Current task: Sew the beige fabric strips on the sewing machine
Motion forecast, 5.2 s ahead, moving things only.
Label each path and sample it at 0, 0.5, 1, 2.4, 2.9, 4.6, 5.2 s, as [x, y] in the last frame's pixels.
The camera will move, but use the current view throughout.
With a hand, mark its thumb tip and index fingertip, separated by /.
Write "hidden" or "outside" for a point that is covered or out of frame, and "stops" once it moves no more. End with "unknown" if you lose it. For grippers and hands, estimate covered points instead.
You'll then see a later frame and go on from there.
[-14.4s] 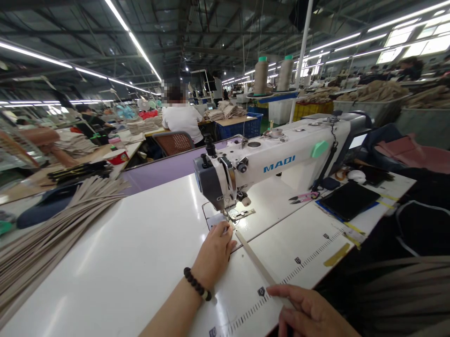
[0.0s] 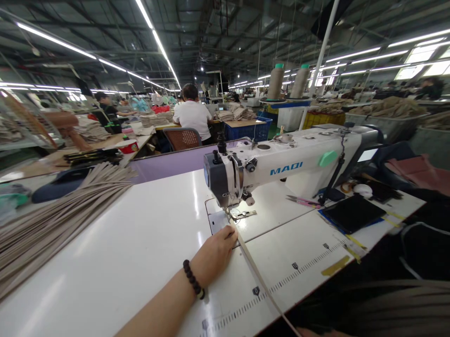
beige fabric strip: [259, 274] [253, 263] [242, 244] [232, 223] [228, 220] [218, 217] [188, 214]
left hand: [231, 243]/[242, 239] [232, 242]/[242, 239] [230, 242]/[241, 242] [231, 233]/[237, 235] [224, 223]/[229, 226] unknown

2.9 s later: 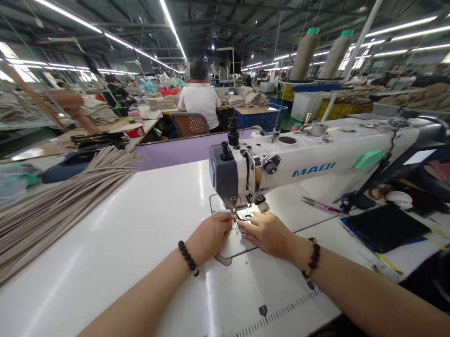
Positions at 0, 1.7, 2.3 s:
beige fabric strip: [234, 220] [223, 216] [190, 211]

